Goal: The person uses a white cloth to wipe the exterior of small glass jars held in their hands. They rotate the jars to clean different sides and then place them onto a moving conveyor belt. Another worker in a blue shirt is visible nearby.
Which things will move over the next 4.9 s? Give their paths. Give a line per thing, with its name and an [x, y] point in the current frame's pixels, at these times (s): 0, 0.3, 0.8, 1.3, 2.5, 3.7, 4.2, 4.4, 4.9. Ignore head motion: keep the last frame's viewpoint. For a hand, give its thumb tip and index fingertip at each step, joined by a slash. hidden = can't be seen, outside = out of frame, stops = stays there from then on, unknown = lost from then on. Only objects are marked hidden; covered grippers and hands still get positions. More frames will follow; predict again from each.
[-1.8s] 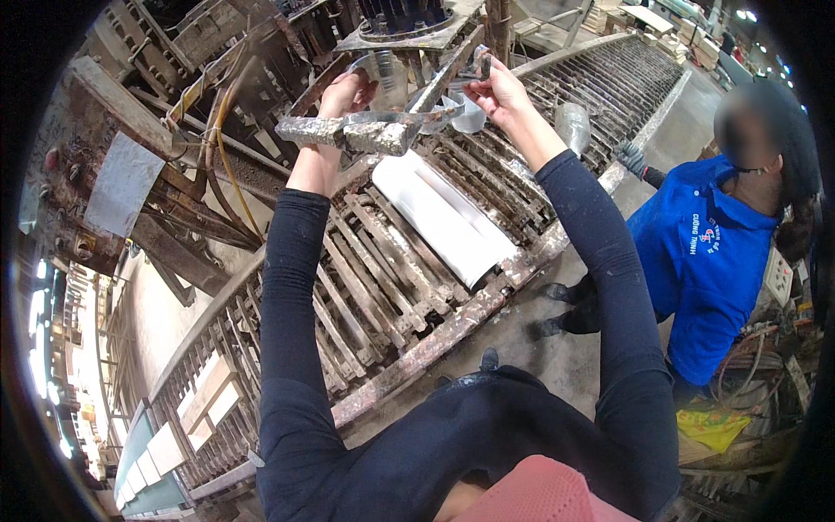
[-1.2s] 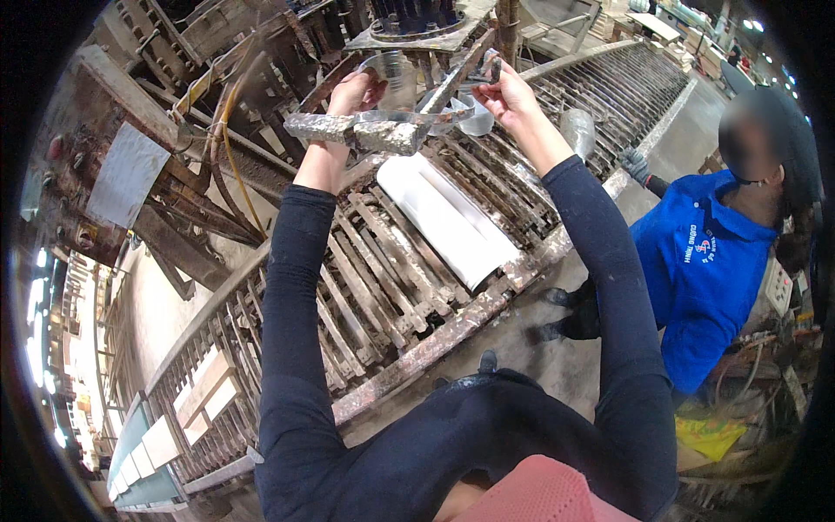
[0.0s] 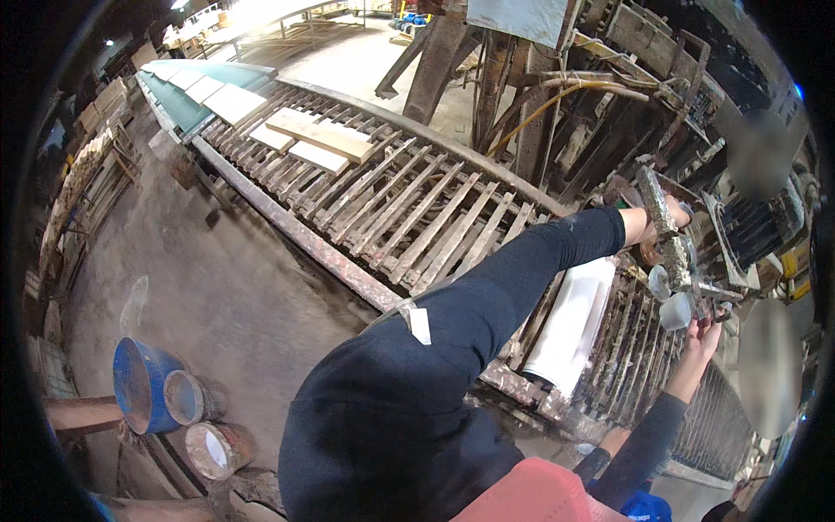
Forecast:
left hand: [685, 221]/[675, 220] [686, 223]/[673, 218] [669, 255]/[671, 248] [681, 210]/[678, 216] [684, 213]/[684, 221] [682, 215]/[682, 222] [686, 216]/[686, 223] [682, 211]/[681, 218] [684, 209]/[683, 221]
right hand: [726, 309]/[712, 307] [723, 311]/[715, 308] [716, 329]/[709, 320] [709, 304]/[717, 304] stops

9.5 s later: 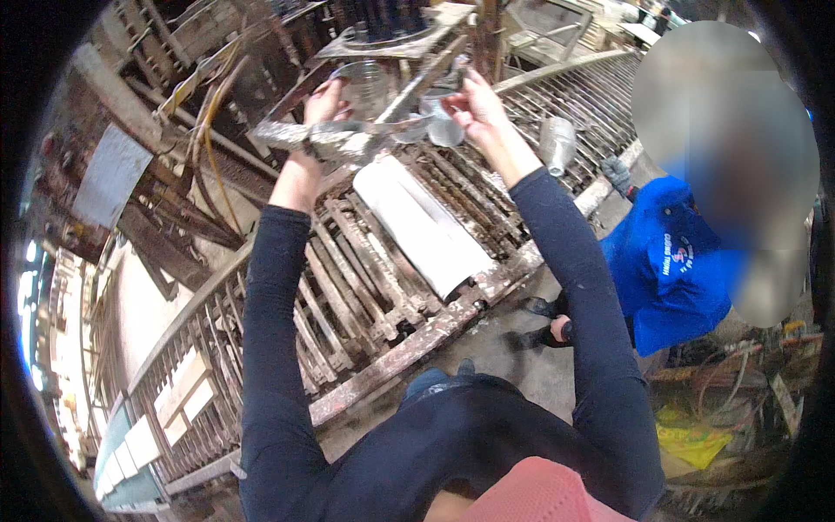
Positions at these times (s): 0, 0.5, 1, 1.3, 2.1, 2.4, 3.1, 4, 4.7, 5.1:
left hand: [337, 77]/[342, 82] [371, 106]/[340, 77] [387, 100]/[361, 74] stops

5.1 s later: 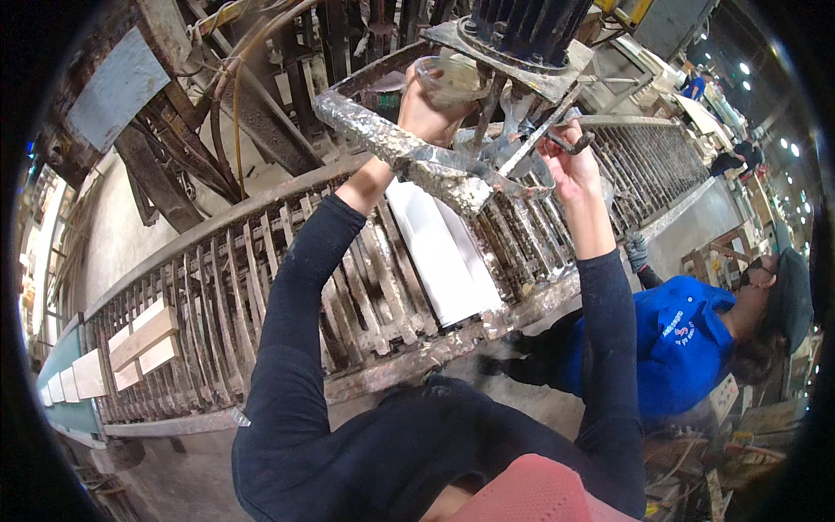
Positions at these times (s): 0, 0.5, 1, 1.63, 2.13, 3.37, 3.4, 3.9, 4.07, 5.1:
left hand: [473, 108]/[450, 70] [469, 108]/[440, 68] [469, 108]/[448, 69] [464, 107]/[437, 64] [466, 106]/[435, 64] [465, 106]/[437, 66] [464, 106]/[437, 66] [461, 106]/[437, 65] [455, 106]/[430, 65] [467, 106]/[438, 73]
right hand: [575, 119]/[565, 121] [571, 119]/[564, 117] [554, 124]/[559, 112] [549, 128]/[560, 107] [549, 127]/[558, 105] [551, 127]/[562, 110] [550, 127]/[561, 110] [549, 123]/[558, 105] [545, 121]/[554, 102] [551, 125]/[560, 105]

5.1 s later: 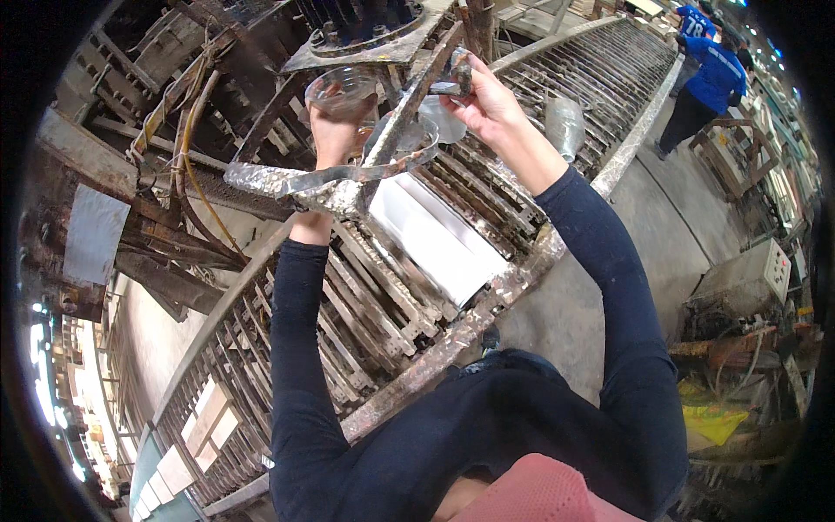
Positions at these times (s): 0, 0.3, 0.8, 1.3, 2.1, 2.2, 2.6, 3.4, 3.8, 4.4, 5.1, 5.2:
left hand: [374, 101]/[339, 84] [374, 103]/[340, 86] [371, 104]/[333, 85] [372, 103]/[332, 83] [375, 103]/[335, 83] [377, 101]/[338, 82] [373, 104]/[335, 84] [372, 102]/[339, 85] [376, 100]/[336, 82] [375, 102]/[336, 81] [377, 111]/[356, 83] [368, 103]/[347, 79]
right hand: [458, 76]/[462, 53] [458, 79]/[460, 55] [456, 70]/[464, 53] [460, 78]/[463, 55] [456, 76]/[460, 52] [460, 77]/[463, 53] [457, 71]/[462, 52] [457, 78]/[461, 53] [467, 59]/[461, 61] [462, 76]/[463, 54] [453, 69]/[452, 48] [452, 69]/[450, 48]

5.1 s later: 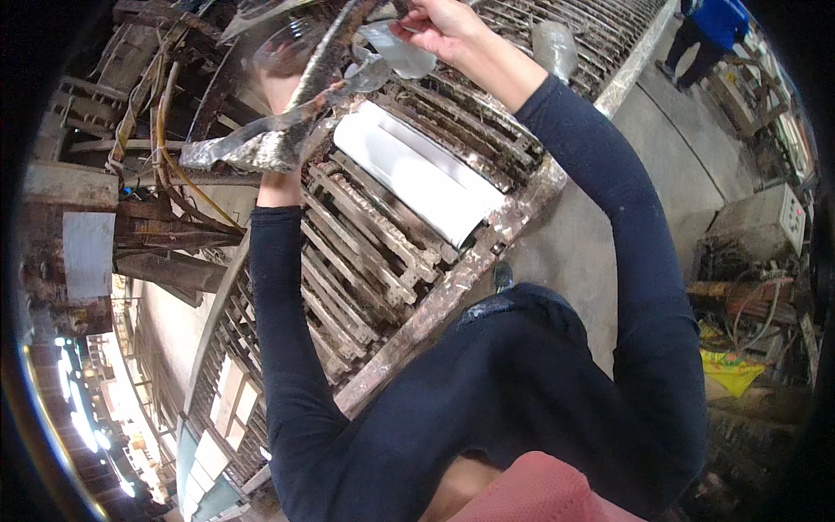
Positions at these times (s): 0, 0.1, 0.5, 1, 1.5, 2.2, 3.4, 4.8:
left hand: [330, 58]/[304, 35] [318, 53]/[294, 34] [318, 45]/[293, 32] [319, 50]/[291, 38] [319, 49]/[291, 39] [317, 50]/[285, 43] [322, 49]/[283, 43] [331, 48]/[283, 41]

